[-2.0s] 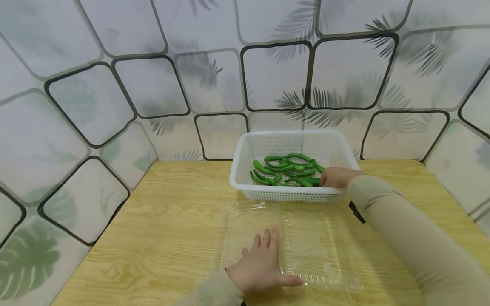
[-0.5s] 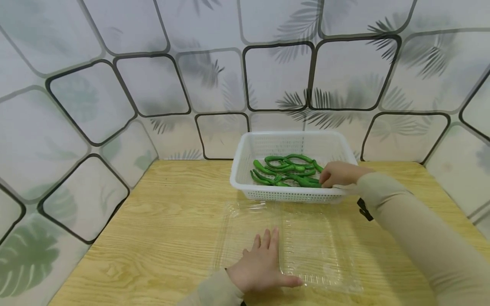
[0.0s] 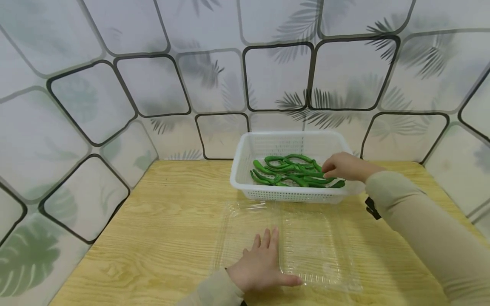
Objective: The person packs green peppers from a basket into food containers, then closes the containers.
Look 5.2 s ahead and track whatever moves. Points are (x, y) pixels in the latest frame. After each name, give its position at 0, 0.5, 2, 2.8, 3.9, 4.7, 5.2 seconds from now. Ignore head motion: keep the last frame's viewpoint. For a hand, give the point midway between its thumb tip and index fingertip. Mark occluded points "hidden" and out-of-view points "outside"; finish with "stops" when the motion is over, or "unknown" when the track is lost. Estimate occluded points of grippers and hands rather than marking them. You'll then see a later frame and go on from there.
pair of green peppers: (323, 182) (321, 178) (300, 205) (297, 211) (298, 215) (306, 214) (306, 214)
right hand: (321, 175) (319, 166) (305, 204) (311, 210) (309, 221) (303, 196) (308, 181)

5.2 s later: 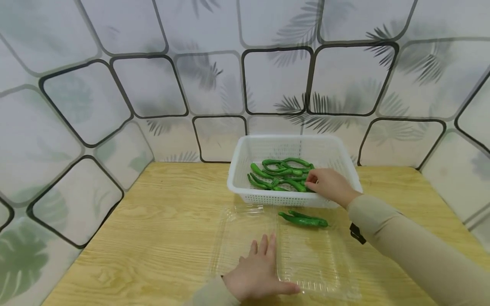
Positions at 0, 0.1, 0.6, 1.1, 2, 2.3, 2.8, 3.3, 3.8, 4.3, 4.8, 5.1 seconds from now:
curved green pepper: (294, 183) (294, 183) (293, 184) (292, 183) (302, 177) (306, 174) (311, 173) (310, 193) (306, 220) (302, 227) stops
right hand: (306, 186) (305, 185) (303, 192) (302, 191) (311, 182) (315, 182) (320, 182) (321, 201) (319, 227) (317, 234) stops

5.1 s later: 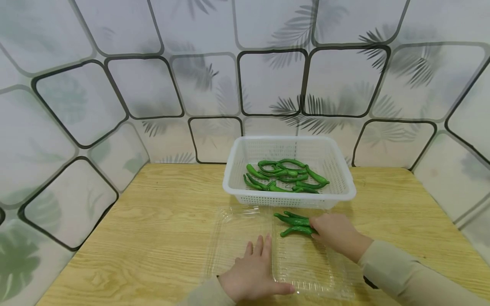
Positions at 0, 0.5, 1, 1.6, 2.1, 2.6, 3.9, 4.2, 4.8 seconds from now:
two green peppers with tangled stems: (306, 187) (306, 187) (306, 187) (306, 187) (306, 188) (306, 188) (315, 172) (317, 165) (320, 170)
right hand: (315, 235) (314, 228) (316, 186) (315, 187) unknown

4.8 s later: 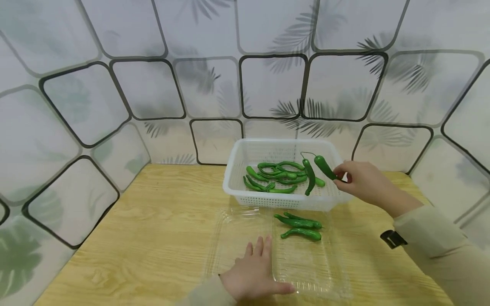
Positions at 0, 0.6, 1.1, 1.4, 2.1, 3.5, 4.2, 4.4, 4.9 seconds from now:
two green peppers with tangled stems: (318, 171) (323, 199) (321, 225) (313, 234) (306, 241) (304, 241) (296, 240) (296, 238) (306, 240)
right hand: (333, 180) (337, 207) (335, 227) (332, 234) (324, 240) (317, 243) (309, 253) (310, 251) (307, 231)

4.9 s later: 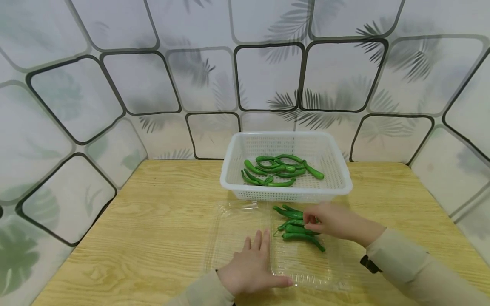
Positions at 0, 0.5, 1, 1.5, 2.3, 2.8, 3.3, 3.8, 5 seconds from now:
light green pepper: (314, 171) (314, 171) (314, 171) (310, 169) (312, 172) (305, 179) hidden hidden (294, 182)
right hand: (305, 226) (314, 175) (318, 176) (313, 177) (311, 183) (304, 183) (300, 173) (298, 166) (298, 182)

